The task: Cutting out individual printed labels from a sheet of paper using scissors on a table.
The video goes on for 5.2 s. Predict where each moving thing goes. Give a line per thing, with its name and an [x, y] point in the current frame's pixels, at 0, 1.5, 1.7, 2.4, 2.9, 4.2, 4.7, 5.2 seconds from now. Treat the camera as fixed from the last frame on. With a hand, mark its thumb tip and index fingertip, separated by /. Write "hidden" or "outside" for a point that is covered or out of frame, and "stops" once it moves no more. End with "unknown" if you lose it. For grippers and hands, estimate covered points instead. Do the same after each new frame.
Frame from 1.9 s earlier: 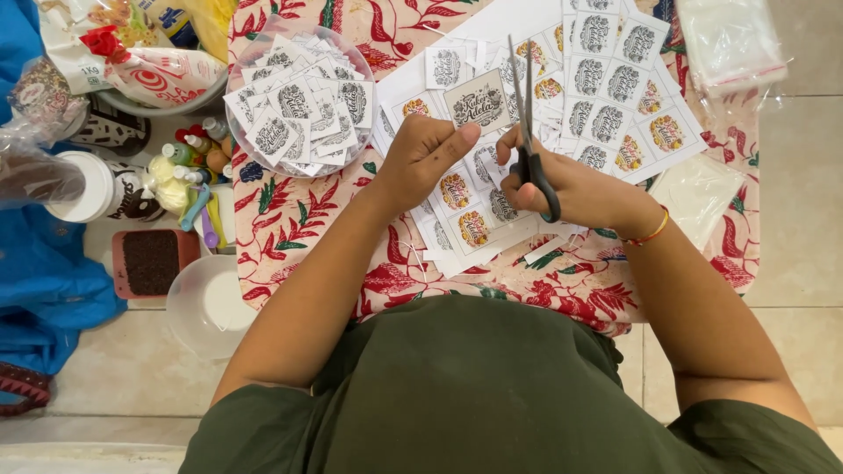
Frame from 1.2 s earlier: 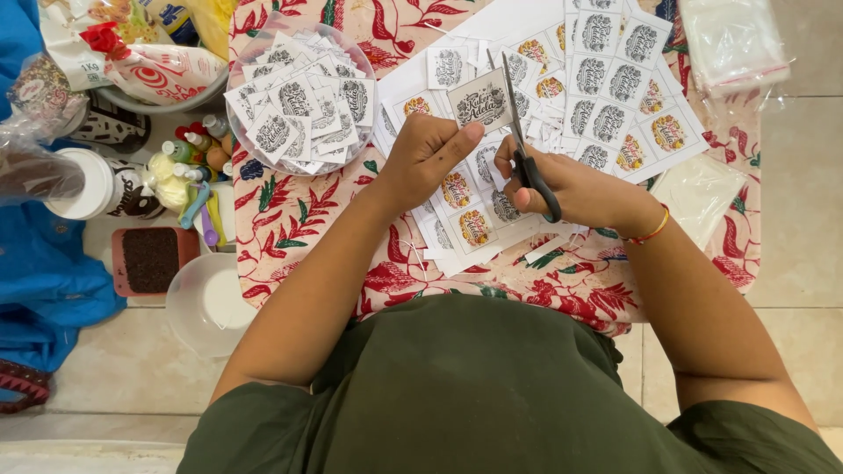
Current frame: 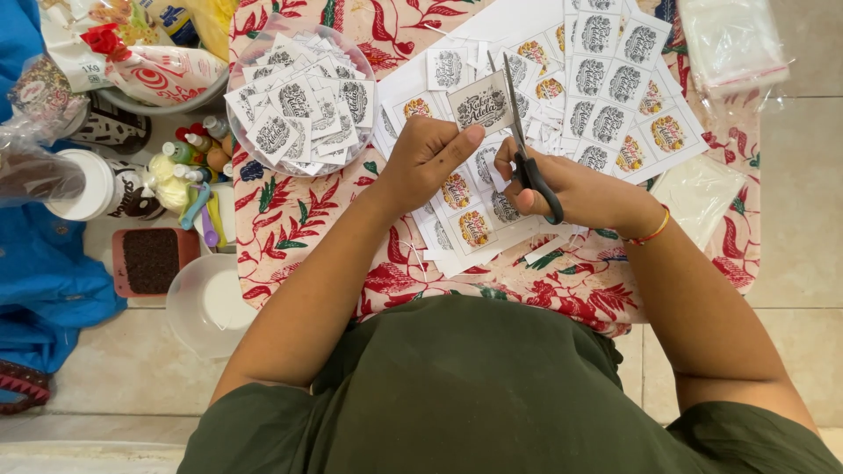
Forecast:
black-handled scissors: [522, 147] [520, 145] [520, 144] [520, 141] [519, 138] [584, 110] [593, 103] [521, 147]
black-and-white printed label: [482, 107] [482, 106] [482, 106] [479, 105] [479, 104] [504, 143] [500, 128] [478, 106]
left hand: [480, 126]/[441, 174] [480, 126]/[443, 175] [480, 125]/[442, 174] [478, 124]/[442, 174] [477, 123]/[442, 173] [497, 155]/[459, 192] [495, 145]/[454, 184] [476, 122]/[437, 171]
right hand: [508, 195]/[498, 186] [506, 194]/[497, 185] [506, 196]/[498, 186] [501, 193]/[505, 187] [500, 195]/[508, 189] [520, 138]/[523, 133] [524, 133]/[522, 131] [505, 199]/[502, 191]

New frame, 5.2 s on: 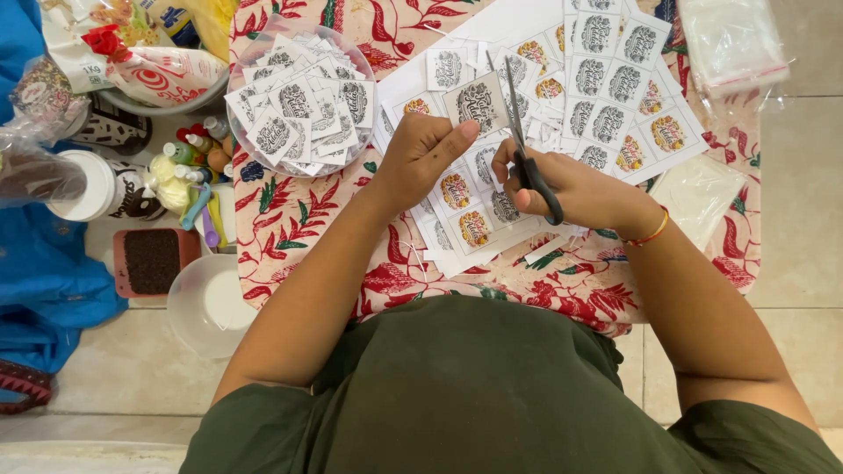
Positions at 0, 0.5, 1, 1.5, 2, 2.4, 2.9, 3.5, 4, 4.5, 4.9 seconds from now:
black-handled scissors: [520, 147] [518, 146] [519, 145] [518, 144] [518, 141] [518, 140] [518, 139] [566, 108] [554, 78] [532, 103] [599, 92]
black-and-white printed label: [477, 107] [478, 107] [480, 106] [479, 106] [479, 106] [479, 106] [477, 106] [461, 82] [305, 97] [309, 109] [309, 109]
left hand: [475, 122]/[437, 171] [477, 122]/[441, 173] [478, 120]/[440, 173] [479, 122]/[440, 171] [477, 121]/[441, 172] [476, 120]/[442, 172] [476, 121]/[442, 173] [461, 107]/[440, 162] [333, 102]/[291, 147] [459, 115]/[416, 158] [504, 139]/[455, 161]
right hand: [504, 199]/[502, 191] [502, 198]/[500, 192] [502, 196]/[500, 192] [501, 197]/[500, 192] [499, 196]/[505, 193] [499, 196]/[508, 192] [498, 194]/[509, 194] [533, 159]/[524, 146] [524, 116]/[565, 92] [509, 131]/[538, 104] [536, 106]/[576, 108]

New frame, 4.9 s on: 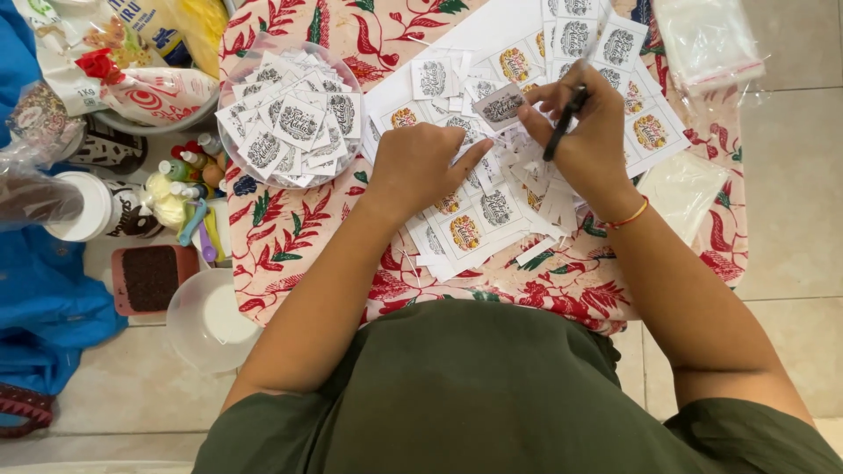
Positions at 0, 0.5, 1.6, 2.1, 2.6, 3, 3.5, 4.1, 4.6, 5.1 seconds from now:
black-handled scissors: [577, 95] [604, 85] [531, 129] [498, 149] [499, 148] [500, 146] stops
black-and-white printed label: [502, 107] [502, 115] [447, 105] [454, 108] stops
left hand: [489, 144]/[442, 167] [502, 166]/[446, 178] [459, 122]/[436, 179] [465, 125]/[433, 174] [468, 124]/[436, 175] [470, 125]/[439, 176] [473, 128]/[442, 176] [471, 128]/[441, 178] [469, 126]/[442, 176] [465, 124]/[441, 176]
right hand: [517, 110]/[555, 110] [520, 119]/[567, 110] [524, 170]/[486, 157] [480, 204]/[482, 201] [479, 199]/[484, 199] stops

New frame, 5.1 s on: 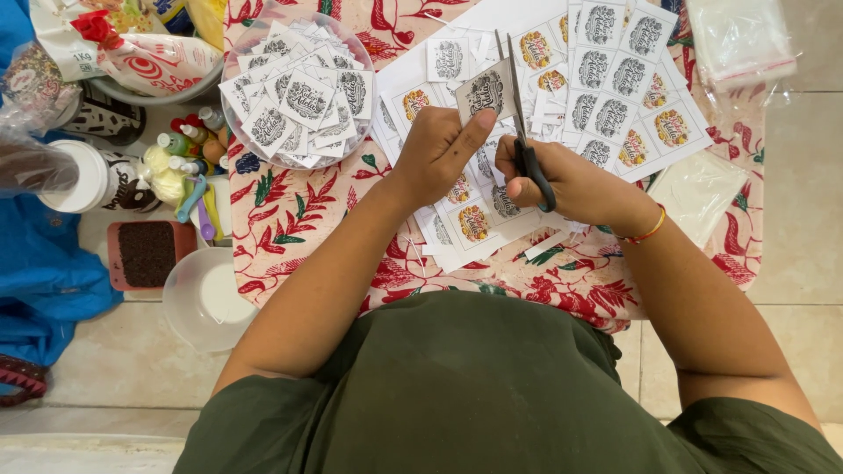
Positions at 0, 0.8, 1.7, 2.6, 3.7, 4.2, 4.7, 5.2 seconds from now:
black-handled scissors: [520, 129] [520, 128] [519, 127] [586, 101] [526, 133] stops
black-and-white printed label: [485, 93] [483, 92] [482, 91] [508, 117] [487, 92] stops
left hand: [485, 110]/[455, 164] [485, 111]/[458, 166] [483, 111]/[458, 168] [514, 130]/[468, 175] [478, 101]/[448, 157] stops
right hand: [495, 186]/[504, 186] [496, 187]/[511, 188] [492, 184]/[509, 192] [518, 127]/[524, 127] [506, 188]/[512, 195] [506, 186]/[507, 185] stops

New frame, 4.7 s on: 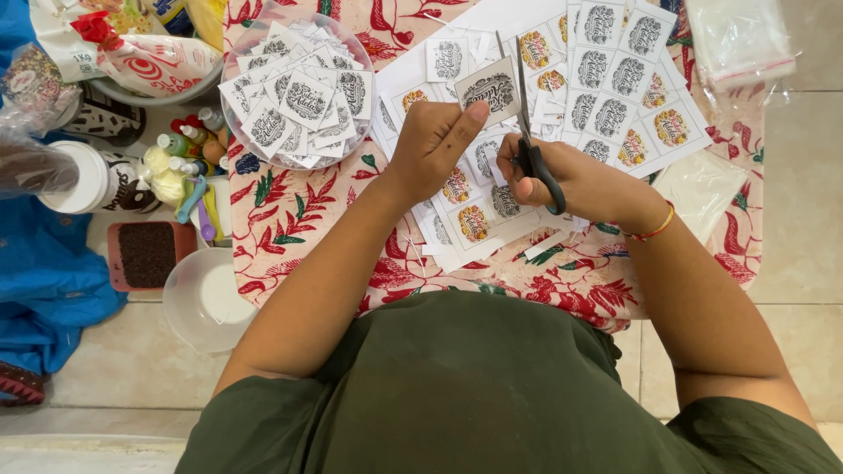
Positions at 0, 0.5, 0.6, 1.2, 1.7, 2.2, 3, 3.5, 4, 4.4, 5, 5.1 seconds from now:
black-handled scissors: [526, 130] [525, 129] [525, 129] [525, 126] [525, 126] [590, 103] [547, 124] [526, 136] stops
black-and-white printed label: [489, 92] [488, 92] [489, 92] [487, 92] [487, 91] [510, 111] [493, 105] [485, 99] stops
left hand: [480, 100]/[450, 157] [480, 100]/[452, 156] [480, 100]/[450, 157] [478, 101]/[451, 158] [478, 100]/[450, 157] [507, 124]/[471, 172] [487, 113]/[452, 162] [479, 103]/[446, 155] stops
right hand: [505, 185]/[507, 184] [501, 185]/[510, 185] [501, 185]/[509, 186] [500, 183]/[520, 189] [501, 182]/[522, 190] [520, 126]/[522, 130] [521, 171]/[504, 161] [505, 194]/[502, 187] [504, 190]/[505, 185] [502, 189]/[508, 187] [499, 186]/[513, 186] [500, 187]/[518, 188]

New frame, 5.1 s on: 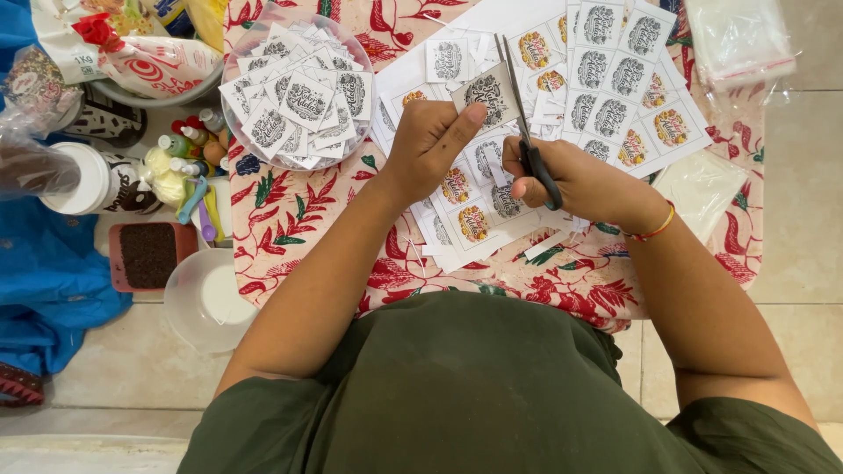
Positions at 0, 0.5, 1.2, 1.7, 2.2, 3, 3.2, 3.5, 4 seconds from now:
black-handled scissors: [523, 130] [524, 129] [595, 91] [532, 116] [524, 104] [521, 100] [525, 97] [529, 94] [533, 91]
black-and-white printed label: [483, 99] [483, 97] [447, 56] [298, 103] [300, 117] stops
left hand: [478, 104]/[447, 158] [477, 103]/[447, 157] [446, 78]/[426, 129] [293, 82]/[252, 143] [488, 125]/[452, 154] [489, 121]/[476, 85] [468, 111]/[484, 96] [469, 111]/[471, 115] [485, 103]/[488, 75]
right hand: [500, 187]/[518, 188] [502, 186]/[523, 189] [557, 122]/[555, 120] [495, 160]/[529, 112] [499, 133]/[534, 103] [506, 116]/[531, 90] [514, 118]/[538, 94] [510, 117]/[540, 92] [506, 122]/[540, 90]

